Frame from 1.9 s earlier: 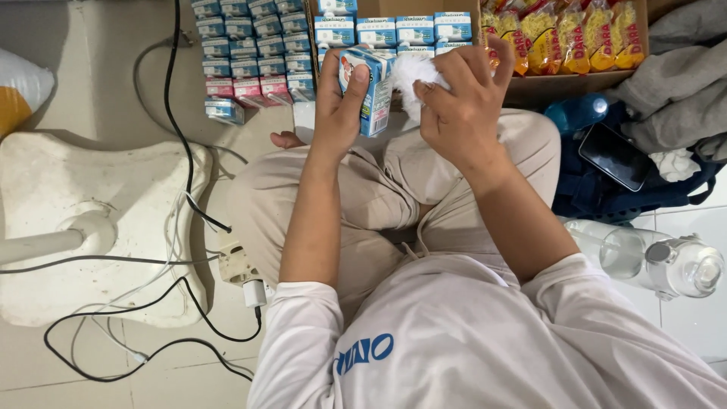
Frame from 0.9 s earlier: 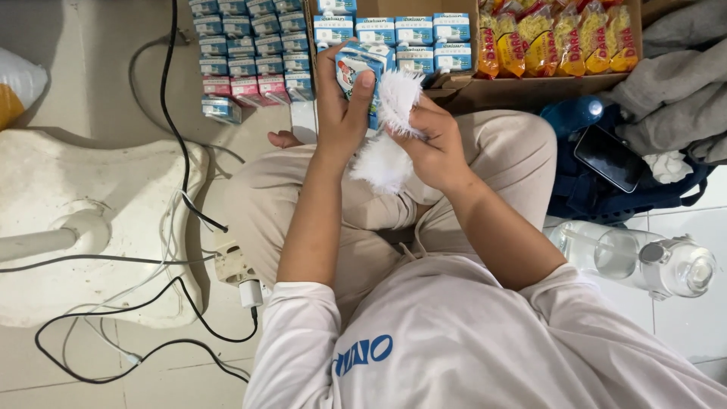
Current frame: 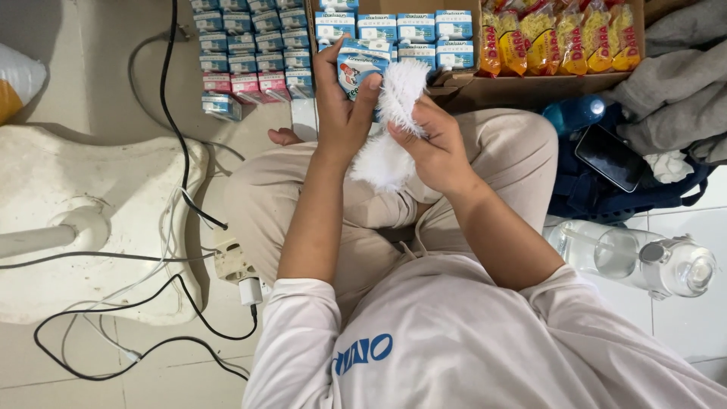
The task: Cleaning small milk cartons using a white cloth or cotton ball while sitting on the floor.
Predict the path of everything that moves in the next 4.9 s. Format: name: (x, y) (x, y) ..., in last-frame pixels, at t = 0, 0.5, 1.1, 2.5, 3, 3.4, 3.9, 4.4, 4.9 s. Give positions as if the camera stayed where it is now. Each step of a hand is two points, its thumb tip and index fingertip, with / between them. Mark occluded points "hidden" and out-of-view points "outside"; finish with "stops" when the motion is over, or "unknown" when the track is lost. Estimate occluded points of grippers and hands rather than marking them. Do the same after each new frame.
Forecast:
fluffy white cloth: (394, 118) (397, 111) (394, 104) (397, 144) (391, 108) (404, 104) (411, 104) (394, 95) (386, 102)
left hand: (375, 78)/(345, 39) (371, 81)/(347, 43) (361, 86)/(344, 48) (368, 87)/(342, 46) (352, 77)/(353, 48) (346, 68)/(359, 53) (348, 66)/(364, 55) (349, 64)/(354, 47) (336, 57)/(362, 55)
right hand: (392, 130)/(387, 122) (397, 133)/(386, 118) (406, 124)/(399, 123) (408, 140)/(393, 115) (408, 128)/(403, 132) (418, 118)/(412, 117) (425, 118)/(420, 120) (405, 116)/(397, 114) (402, 122)/(391, 120)

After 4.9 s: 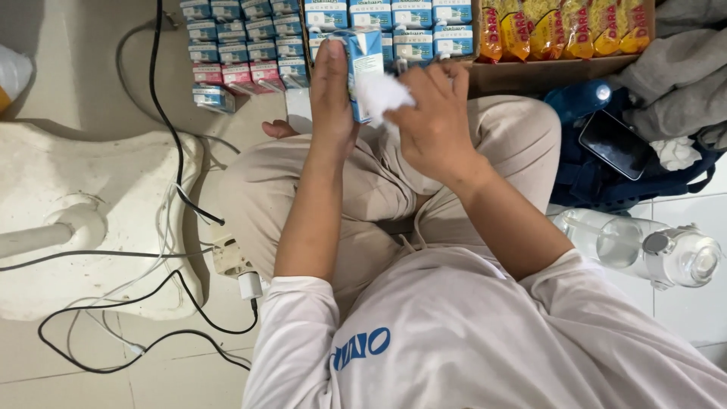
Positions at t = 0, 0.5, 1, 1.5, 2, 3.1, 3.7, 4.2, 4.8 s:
small blue milk carton: (363, 70) (362, 75) (354, 81) (364, 104) (367, 88) (346, 77) (360, 72) stops
fluffy white cloth: (383, 97) (397, 90) (413, 98) (422, 75) (412, 69) (392, 111) (426, 78) (443, 82) (444, 71)
left hand: (330, 51)/(357, 49) (326, 49)/(356, 47) (334, 71)/(363, 33) (349, 94)/(382, 56) (333, 60)/(382, 28) (311, 63)/(344, 22) (319, 53)/(359, 18) (318, 52)/(356, 18) (318, 47)/(357, 16)
right hand: (399, 117)/(388, 115) (405, 115)/(398, 102) (425, 115)/(429, 93) (418, 94)/(418, 63) (409, 93)/(411, 78) (396, 124)/(389, 118) (425, 84)/(444, 72) (489, 60)/(486, 36) (468, 62)/(485, 78)

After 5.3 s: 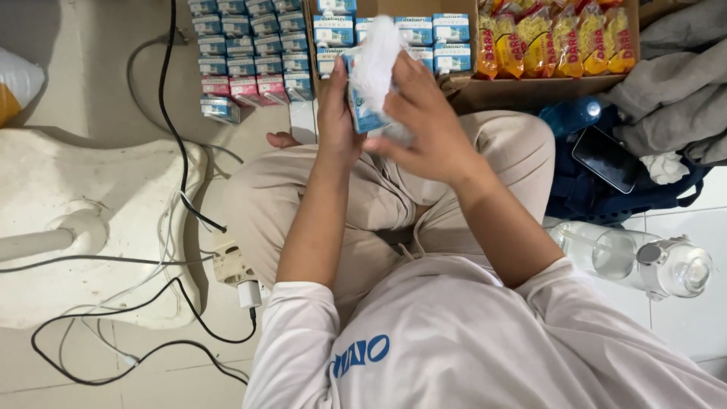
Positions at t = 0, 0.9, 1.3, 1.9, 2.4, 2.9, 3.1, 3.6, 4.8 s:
small blue milk carton: (361, 102) (367, 107) (361, 86) (368, 103) (365, 82) (365, 67) (359, 69) (360, 94) (371, 98)
fluffy white cloth: (376, 66) (384, 66) (392, 105) (387, 74) (385, 96) (376, 96) (369, 102) (413, 111) (408, 91)
left hand: (336, 65)/(368, 58) (346, 70)/(372, 58) (327, 71)/(363, 44) (348, 71)/(377, 56) (340, 73)/(375, 48) (347, 79)/(372, 49) (329, 81)/(355, 45) (345, 82)/(362, 55) (354, 79)/(381, 61)
right hand: (363, 144)/(369, 95) (377, 132)/(376, 92) (387, 132)/(387, 137) (385, 127)/(379, 101) (393, 131)/(387, 134) (368, 154)/(367, 108) (361, 152)/(366, 133) (434, 124)/(427, 97) (392, 130)/(385, 115)

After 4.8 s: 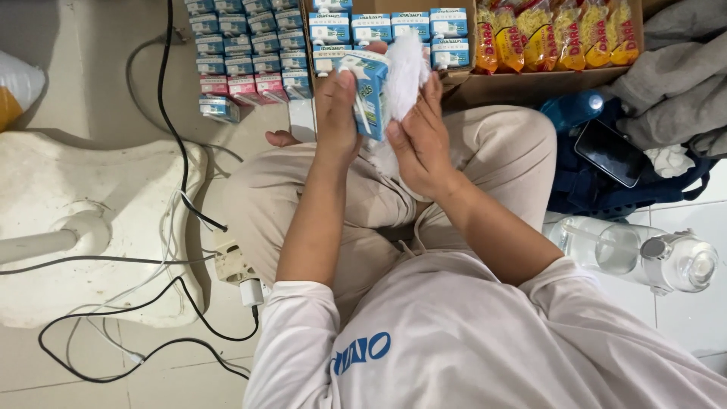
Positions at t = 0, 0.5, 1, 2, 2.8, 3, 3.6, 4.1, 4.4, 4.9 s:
small blue milk carton: (367, 93) (372, 87) (362, 88) (350, 78) (367, 103) (370, 104) (364, 108) (365, 114) (366, 115) (370, 97)
fluffy white cloth: (404, 85) (401, 92) (391, 88) (372, 110) (396, 89) (397, 84) (385, 81) (377, 80) (377, 79) (401, 87)
left hand: (349, 74)/(376, 55) (352, 77)/(364, 64) (330, 79)/(365, 72) (306, 65)/(364, 49) (340, 76)/(372, 82) (345, 81)/(372, 65) (341, 81)/(365, 70) (342, 82)/(361, 100) (342, 83)/(367, 92) (330, 77)/(364, 65)
right hand: (389, 126)/(381, 111) (386, 127)/(385, 127) (380, 116)/(379, 118) (376, 143)/(371, 136) (394, 112)/(392, 103) (388, 106)/(392, 67) (371, 117)/(384, 91) (375, 119)/(373, 98) (373, 113)/(373, 97) (369, 118)/(396, 65)

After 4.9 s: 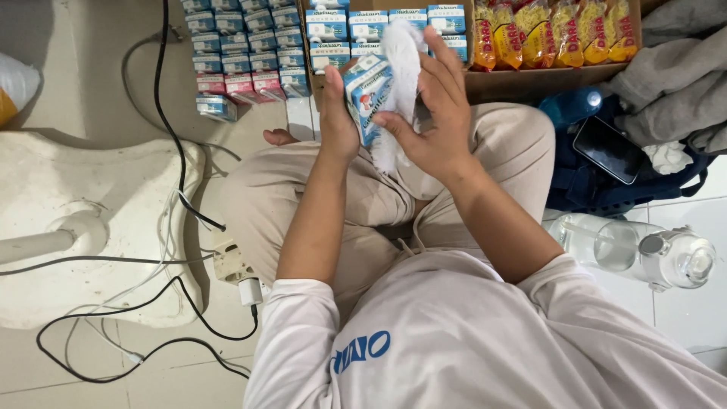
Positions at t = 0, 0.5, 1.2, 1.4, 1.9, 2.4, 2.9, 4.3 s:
small blue milk carton: (369, 95) (350, 72) (352, 92) (350, 91) (349, 74) (361, 64) (360, 59) (360, 98)
fluffy white cloth: (400, 85) (368, 111) (389, 105) (383, 92) (372, 103) (373, 104) (365, 96) (383, 82)
left hand: (328, 75)/(362, 63) (298, 63)/(349, 51) (304, 63)/(360, 50) (302, 63)/(359, 49) (299, 61)/(357, 51) (312, 61)/(348, 43) (319, 64)/(348, 67) (328, 75)/(374, 53)
right hand: (367, 117)/(395, 63) (352, 155)/(363, 135) (375, 142)/(382, 96) (359, 145)/(375, 78) (362, 157)/(368, 120) (355, 164)/(364, 123) (346, 164)/(353, 118) (364, 133)/(376, 68)

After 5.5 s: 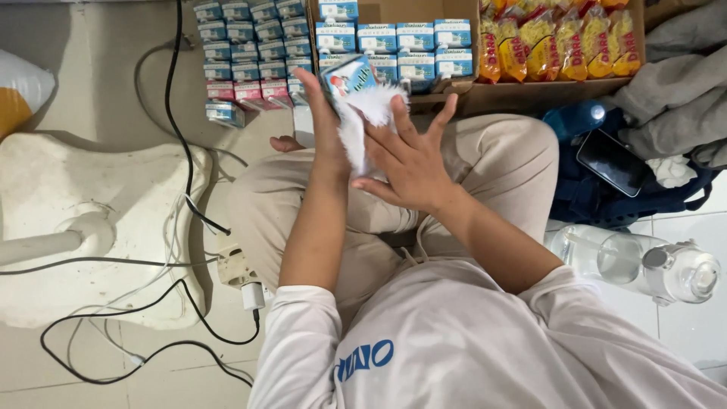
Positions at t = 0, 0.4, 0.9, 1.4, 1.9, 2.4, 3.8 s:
small blue milk carton: (350, 80) (350, 71) (367, 100) (374, 110) (371, 108) (365, 101) (362, 105)
fluffy white cloth: (365, 119) (362, 111) (421, 101) (406, 69) (394, 109) (394, 120) (393, 119)
left hand: (295, 81)/(348, 56) (323, 80)/(357, 53) (327, 71)/(367, 60) (339, 77)/(374, 66) (339, 78)/(370, 73) (345, 85)/(356, 60) (355, 93)/(356, 64)
right hand: (351, 179)/(361, 134) (342, 170)/(346, 122) (444, 83)/(434, 71) (421, 90)/(416, 90) (407, 116)/(398, 106) (395, 125)/(385, 113) (389, 127)/(383, 118)

